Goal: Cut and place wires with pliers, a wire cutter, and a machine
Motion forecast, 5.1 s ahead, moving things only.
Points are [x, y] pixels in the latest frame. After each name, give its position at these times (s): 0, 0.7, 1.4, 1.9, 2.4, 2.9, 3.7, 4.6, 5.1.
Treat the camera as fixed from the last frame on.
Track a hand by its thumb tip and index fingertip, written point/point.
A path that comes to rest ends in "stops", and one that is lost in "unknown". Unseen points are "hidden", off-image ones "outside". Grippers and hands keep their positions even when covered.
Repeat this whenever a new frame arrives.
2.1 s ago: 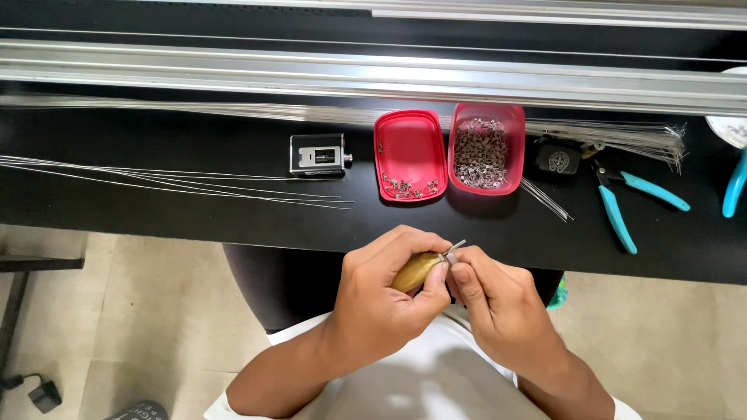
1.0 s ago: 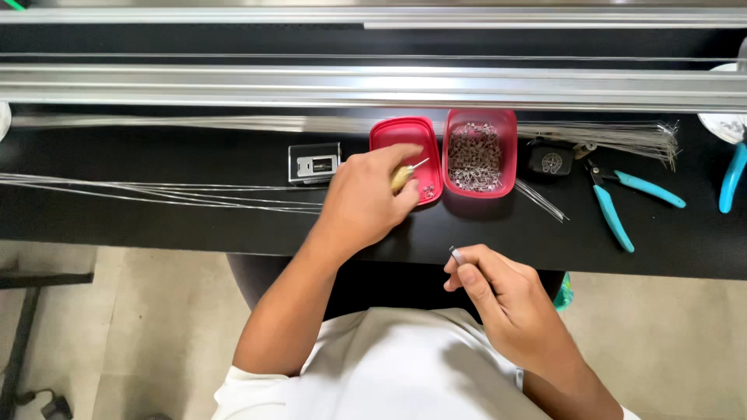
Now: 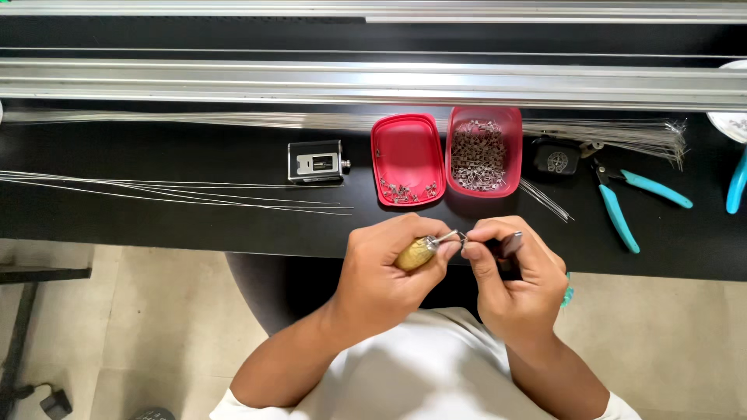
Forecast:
wooden-handled coiling tool: [418, 252] [423, 270] [413, 271] [413, 269] [415, 270] [424, 271] [421, 188] [405, 183] [428, 259]
grey-handled flat pliers: [508, 249] [508, 251] [462, 260] [469, 263] [452, 264] [458, 263] [469, 269] [502, 246] [522, 246]
small wire coil: [462, 237] [469, 257] [450, 252] [444, 253] [444, 252] [452, 256] hidden hidden hidden
left hand: [446, 242]/[454, 239] [452, 272]/[471, 258] [439, 267]/[452, 252] [430, 265]/[439, 246] [433, 265]/[444, 253] [442, 267]/[449, 251] [428, 197]/[461, 157] [428, 187]/[428, 187] [459, 264]/[464, 240]
right hand: [474, 240]/[476, 240] [473, 261]/[479, 220] [471, 271]/[454, 261] [477, 274]/[455, 262] [461, 274]/[448, 267] [469, 271]/[463, 292] [474, 298]/[450, 274] [479, 252]/[470, 246] [488, 248]/[483, 246]

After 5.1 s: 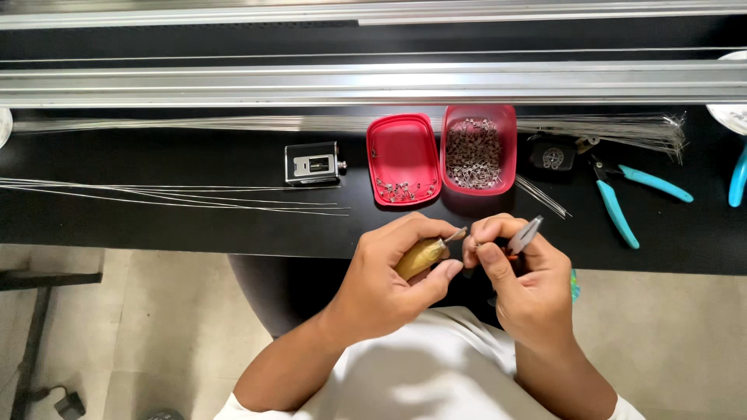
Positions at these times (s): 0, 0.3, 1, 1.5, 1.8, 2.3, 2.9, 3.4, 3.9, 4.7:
wooden-handled coiling tool: [424, 255] [420, 272] [404, 259] [406, 262] [429, 253] [405, 264] [408, 268] [405, 268] [419, 201] [421, 178]
grey-handled flat pliers: [519, 241] [521, 248] [481, 255] [450, 249] [452, 252] [454, 251] [449, 259] [449, 257] [461, 252] [460, 267]
small wire coil: [476, 245] [472, 247] [436, 239] [439, 241] [442, 246] [435, 243] [440, 251] [435, 252] [442, 187] hidden
left hand: [454, 260]/[459, 236] [447, 269]/[466, 248] [429, 252]/[439, 236] [429, 256]/[440, 238] [420, 250]/[438, 240] [424, 255]/[430, 240] [431, 263]/[437, 250] [427, 268]/[433, 250] [432, 202]/[439, 189] [413, 186]/[404, 188]
right hand: [485, 244]/[480, 242] [484, 247]/[480, 243] [469, 269]/[466, 231] [455, 261]/[449, 244] [459, 266]/[447, 257] [464, 266]/[449, 243] [460, 267]/[449, 278] [457, 264]/[440, 272] [467, 263]/[454, 266] [464, 278]/[452, 280]

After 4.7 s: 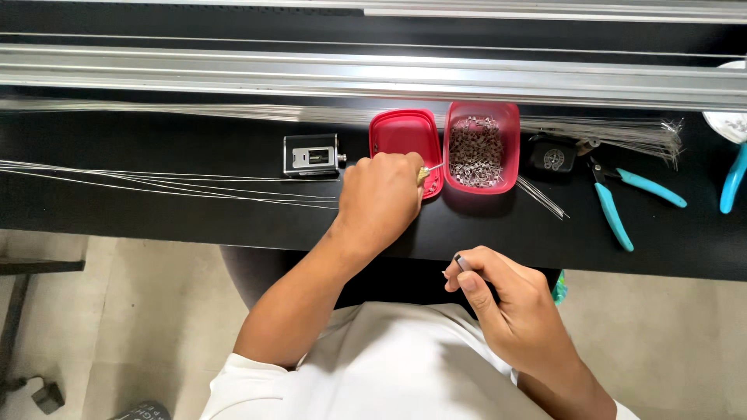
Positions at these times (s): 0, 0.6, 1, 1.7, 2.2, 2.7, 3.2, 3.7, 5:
wooden-handled coiling tool: [423, 174] [375, 168] [412, 230] [421, 265] [409, 258] [440, 240] [411, 262] [411, 261] [430, 174]
grey-handled flat pliers: [463, 265] [476, 249] [501, 255] [517, 252] [460, 247] [454, 247] [450, 252] [452, 254] [478, 259]
small wire coil: hidden hidden [457, 234] [467, 243] [441, 241] [447, 237] [440, 241] [443, 244] hidden
left hand: [414, 182]/[405, 184] [413, 168]/[411, 165] [453, 231]/[452, 231] [449, 262]/[467, 234] [429, 252]/[442, 235] [422, 247]/[438, 236] [426, 255]/[434, 239] [432, 258]/[442, 245] [430, 185]/[445, 141]
right hand: [468, 276]/[454, 278] [446, 246]/[462, 260] [451, 245]/[465, 239] [467, 249]/[482, 238] [467, 259]/[449, 240] [463, 259]/[446, 260] [457, 264]/[444, 254] [458, 265]/[448, 271] [461, 270]/[463, 270]

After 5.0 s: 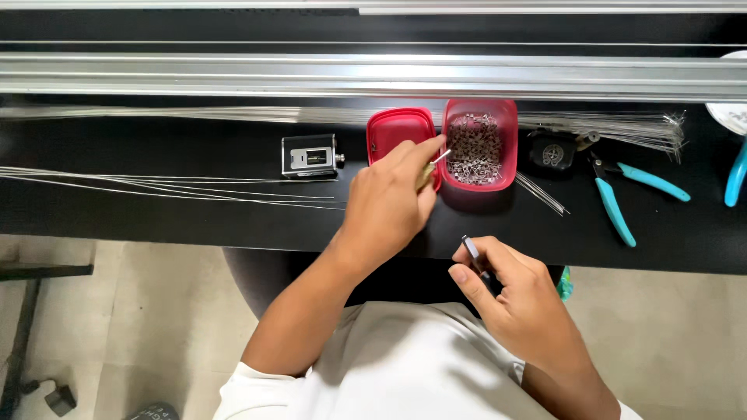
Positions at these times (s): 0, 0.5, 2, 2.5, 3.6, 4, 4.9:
wooden-handled coiling tool: [427, 174] [435, 181] [413, 263] [409, 265] [404, 266] [407, 264] [400, 241]
grey-handled flat pliers: [476, 258] [478, 263] [485, 246] [449, 250] [443, 258] [446, 251] [483, 243]
small wire coil: hidden hidden [442, 247] [438, 245] [435, 247] [437, 246] [428, 228]
left hand: [428, 184]/[441, 140] [411, 182]/[413, 188] [427, 257]/[437, 242] [424, 257]/[432, 240] [425, 260]/[435, 247] [424, 262]/[430, 241] [422, 242]/[426, 228]
right hand: [459, 268]/[461, 269] [458, 273]/[462, 273] [448, 274]/[471, 194] [456, 263]/[442, 252] [452, 269]/[441, 263] [452, 261]/[440, 266] [492, 241]/[467, 255]

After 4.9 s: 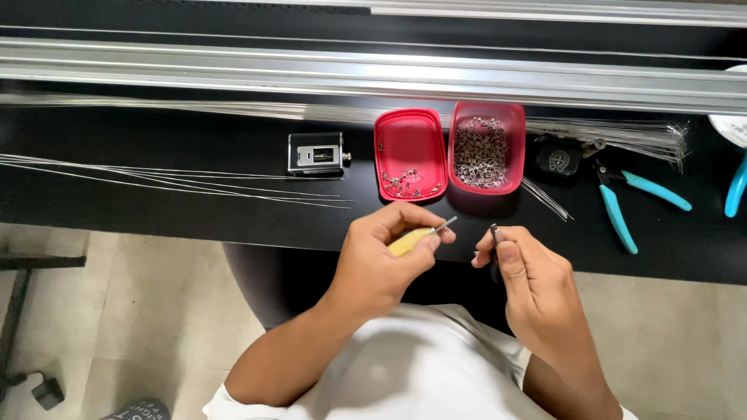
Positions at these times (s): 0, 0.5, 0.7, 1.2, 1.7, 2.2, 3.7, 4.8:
wooden-handled coiling tool: [412, 240] [399, 167] [411, 167] [391, 165] [384, 164] [418, 252] [418, 262] [423, 266]
grey-handled flat pliers: [496, 245] [483, 261] [480, 262] [478, 262] [491, 251] [521, 239] [457, 249] [455, 257]
small wire coil: hidden hidden hidden hidden hidden [477, 237] [447, 243] [447, 246]
left hand: [435, 241]/[440, 228] [405, 178]/[408, 161] [404, 176]/[395, 183] [397, 170]/[393, 176] [413, 163]/[412, 170] [452, 254]/[460, 217] [434, 258]/[443, 237] [439, 260]/[441, 241]
right hand: [506, 242]/[479, 257] [483, 268]/[466, 277] [479, 272]/[464, 279] [470, 273]/[463, 278] [465, 251]/[472, 270] [487, 239]/[480, 234] [464, 262]/[456, 247] [467, 270]/[452, 263]

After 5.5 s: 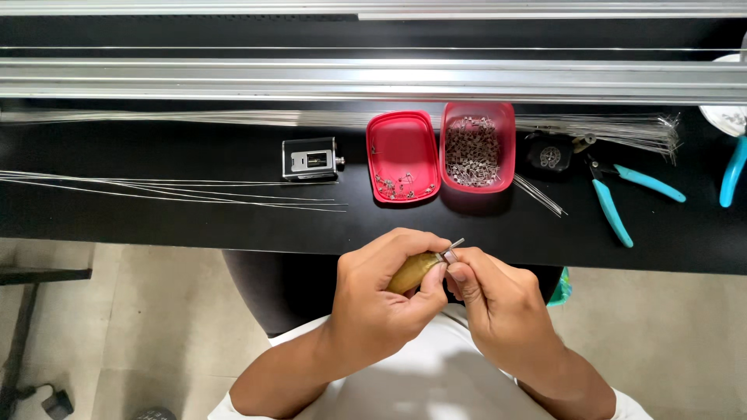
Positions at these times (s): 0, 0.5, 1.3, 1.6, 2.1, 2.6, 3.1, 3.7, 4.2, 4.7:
wooden-handled coiling tool: [416, 270] [415, 267] [420, 222] [440, 172] [378, 236] [229, 323] [176, 244] hidden hidden hidden
grey-handled flat pliers: [451, 258] [454, 256] [515, 226] [497, 234] [463, 233] [298, 256] [298, 256] hidden hidden hidden
blue-handled wire cutter: [735, 165] [735, 165] [735, 165] [735, 165] [735, 165] [427, 68] [405, 189] outside outside hidden
small wire coil: [445, 253] [446, 249] [449, 216] hidden hidden hidden hidden hidden hidden hidden
left hand: [436, 268]/[443, 249] [434, 267]/[443, 247] [442, 227]/[452, 219] [451, 173]/[477, 135] [371, 244]/[377, 234] [240, 322]/[229, 311] [170, 265]/[146, 234] outside outside outside
right hand: [462, 269]/[449, 277] [467, 266]/[447, 266] [518, 247]/[507, 200] [525, 264]/[468, 215] [472, 251]/[441, 217] [429, 97]/[454, 47] [424, 193]/[416, 155] outside outside outside

